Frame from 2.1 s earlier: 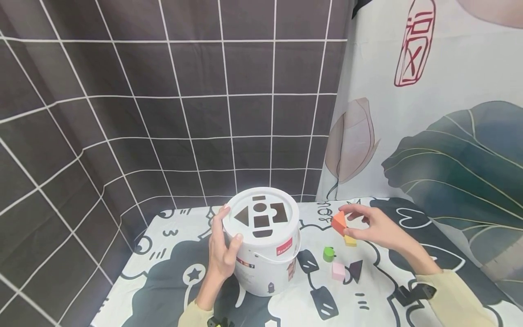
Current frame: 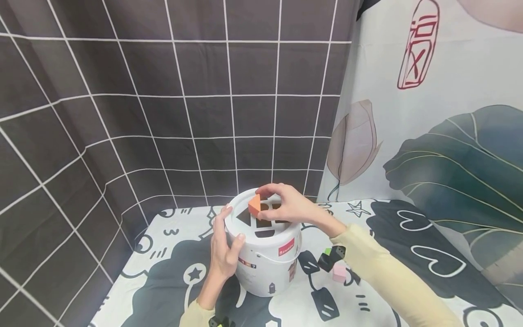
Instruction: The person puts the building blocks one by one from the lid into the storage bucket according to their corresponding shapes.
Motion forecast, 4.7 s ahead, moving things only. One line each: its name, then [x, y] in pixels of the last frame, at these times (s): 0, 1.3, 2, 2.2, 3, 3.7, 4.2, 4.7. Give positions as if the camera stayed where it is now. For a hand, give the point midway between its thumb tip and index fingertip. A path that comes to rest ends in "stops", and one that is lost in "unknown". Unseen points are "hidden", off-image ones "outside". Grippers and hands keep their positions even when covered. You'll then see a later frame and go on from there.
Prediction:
yellow square block: [352, 242] [352, 242] [352, 242] [352, 242] [352, 241] [352, 242] [350, 241] [345, 232]
right hand: [261, 205] [304, 194] [351, 228] [354, 234] [358, 243] [360, 244] [358, 244] [351, 235]

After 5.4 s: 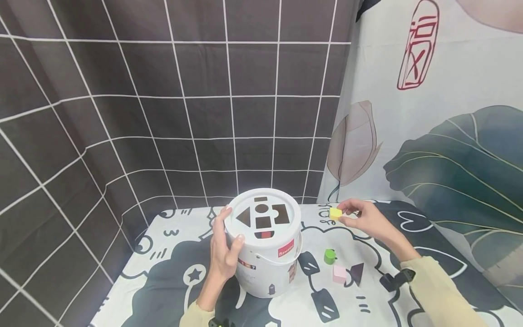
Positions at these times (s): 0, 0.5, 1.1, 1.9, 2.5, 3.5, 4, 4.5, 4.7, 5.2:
yellow square block: [335, 213] [323, 204] [301, 203] [275, 210] [264, 217] hidden hidden hidden hidden hidden
right hand: [344, 216] [331, 206] [308, 205] [283, 212] [272, 220] [329, 221] [338, 245] [337, 253] [336, 255] [335, 259]

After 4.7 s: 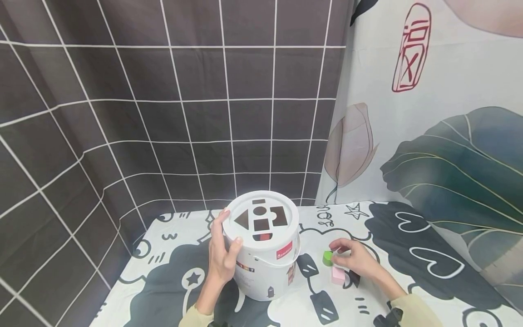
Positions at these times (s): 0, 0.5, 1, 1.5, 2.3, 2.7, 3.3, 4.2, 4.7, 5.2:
green cylinder block: [328, 258] [328, 258] [328, 258] [331, 248] [326, 220] [320, 210] [302, 200] [265, 203] [261, 206] [259, 206]
right hand: [335, 256] [333, 260] [332, 260] [336, 249] [332, 220] [327, 210] [309, 201] [271, 202] [267, 205] [265, 205]

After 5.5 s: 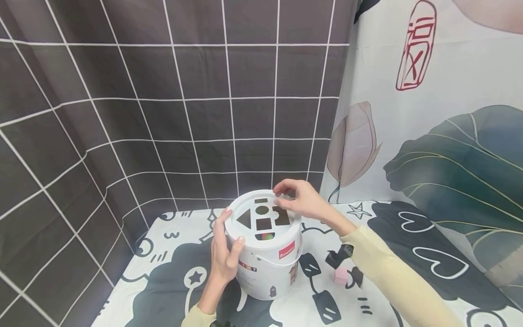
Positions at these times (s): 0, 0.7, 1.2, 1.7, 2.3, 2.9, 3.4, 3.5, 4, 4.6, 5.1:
dark purple triangular block: [358, 276] [358, 276] [358, 276] [358, 276] [358, 274] [358, 270] [352, 253] [350, 250] [338, 228] [317, 211] [290, 205]
right hand: [280, 199] [347, 229] [361, 255] [364, 268] [365, 274] [364, 271] [359, 253] [357, 250] [346, 227] [325, 210] [298, 204]

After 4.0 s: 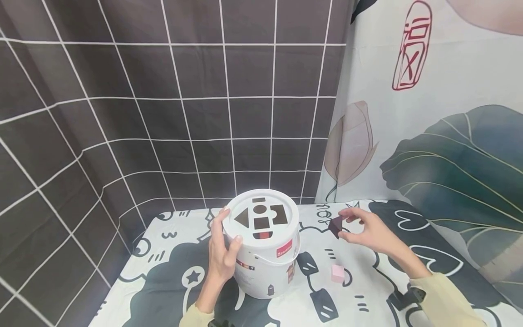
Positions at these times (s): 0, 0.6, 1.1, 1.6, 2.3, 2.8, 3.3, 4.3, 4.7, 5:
dark purple triangular block: [336, 226] [315, 209] [288, 204] [259, 205] [244, 210] hidden hidden hidden hidden hidden
right hand: [343, 226] [323, 208] [296, 203] [267, 206] [251, 210] [254, 211] [304, 204] [346, 256] [345, 273] [344, 275]

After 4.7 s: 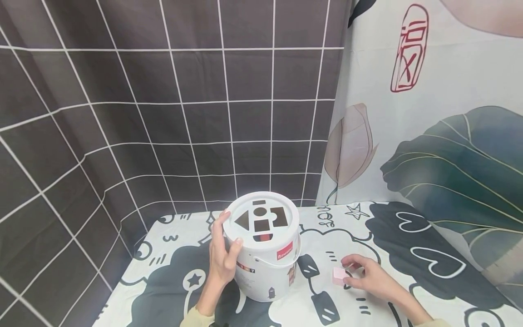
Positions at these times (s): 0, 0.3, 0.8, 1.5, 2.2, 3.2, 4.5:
pink cube block: [338, 276] [339, 276] [339, 275] [337, 242] [324, 213] [283, 205] [260, 221]
right hand: [346, 275] [345, 277] [342, 277] [342, 242] [332, 213] [290, 205] [266, 221]

